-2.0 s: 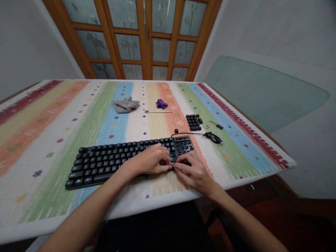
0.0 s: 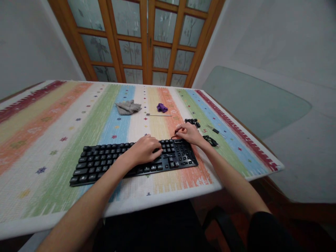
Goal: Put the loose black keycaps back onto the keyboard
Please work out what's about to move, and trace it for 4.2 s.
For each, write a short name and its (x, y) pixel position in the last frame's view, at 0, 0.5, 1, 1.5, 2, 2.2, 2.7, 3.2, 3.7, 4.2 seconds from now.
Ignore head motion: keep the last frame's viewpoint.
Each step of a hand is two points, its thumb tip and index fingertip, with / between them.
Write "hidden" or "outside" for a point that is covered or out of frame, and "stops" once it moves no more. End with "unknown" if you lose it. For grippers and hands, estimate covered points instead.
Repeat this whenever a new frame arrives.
black keyboard: (134, 160) (134, 160) (134, 160) (134, 160) (134, 160) (134, 160) (134, 160) (136, 159) (133, 160) (120, 162)
black arrow keycap: (176, 132) (167, 166) (167, 166) (167, 165) (167, 165) (167, 165) (168, 165) (172, 165) stops
left hand: (162, 150)/(159, 153) (165, 169)/(164, 164) (165, 168)/(165, 166) (164, 168)/(165, 166) (166, 169)/(167, 165) (166, 168)/(166, 166) (166, 168)/(167, 166) (166, 168)/(166, 166) (166, 167)/(164, 167) (153, 169)/(154, 167)
right hand: (177, 133)/(176, 134) (170, 169)/(167, 163) (169, 169)/(167, 168) (169, 168)/(166, 168) (170, 168)/(166, 168) (171, 168)/(168, 169) (172, 171)/(168, 169) (190, 164)/(192, 145) (188, 167)/(191, 150) (182, 161)/(183, 151)

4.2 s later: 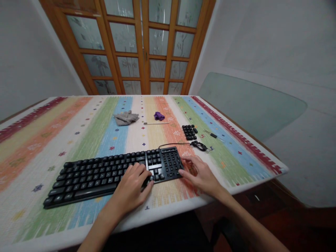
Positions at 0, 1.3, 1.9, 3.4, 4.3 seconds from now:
small black keycap: (193, 127) (192, 126) (180, 134) (176, 152) (176, 153)
left hand: (151, 180)/(152, 178) (152, 175)/(155, 168) (154, 176)/(158, 168) (156, 178)/(161, 168) (156, 178)/(160, 168)
right hand: (180, 170)/(181, 158) (195, 127)/(192, 127) (183, 135)/(181, 134) (178, 155)/(177, 157) (198, 127)/(197, 122)

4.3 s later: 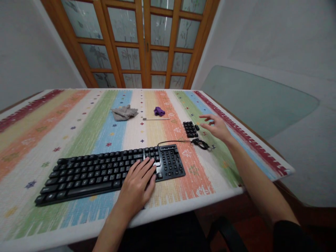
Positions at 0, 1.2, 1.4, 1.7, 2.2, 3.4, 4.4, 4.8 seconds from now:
long black keycap: (197, 127) (179, 157) stops
black keycap: (196, 135) (196, 135) (196, 135) (196, 135) (196, 135) (196, 135) (192, 140) (176, 171)
right hand: (200, 124)/(199, 118) (182, 165)/(176, 159) (182, 164)/(176, 159) (182, 163)/(176, 158) (181, 161)/(177, 161) (183, 159)/(177, 156) (193, 141)/(193, 139) (179, 174)/(177, 173)

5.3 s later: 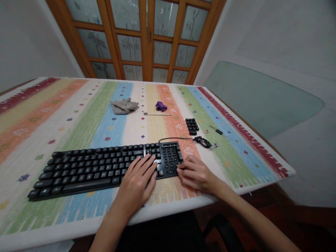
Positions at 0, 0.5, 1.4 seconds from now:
right hand: (181, 173)/(180, 178) (196, 135)/(194, 135) (193, 133)/(191, 134)

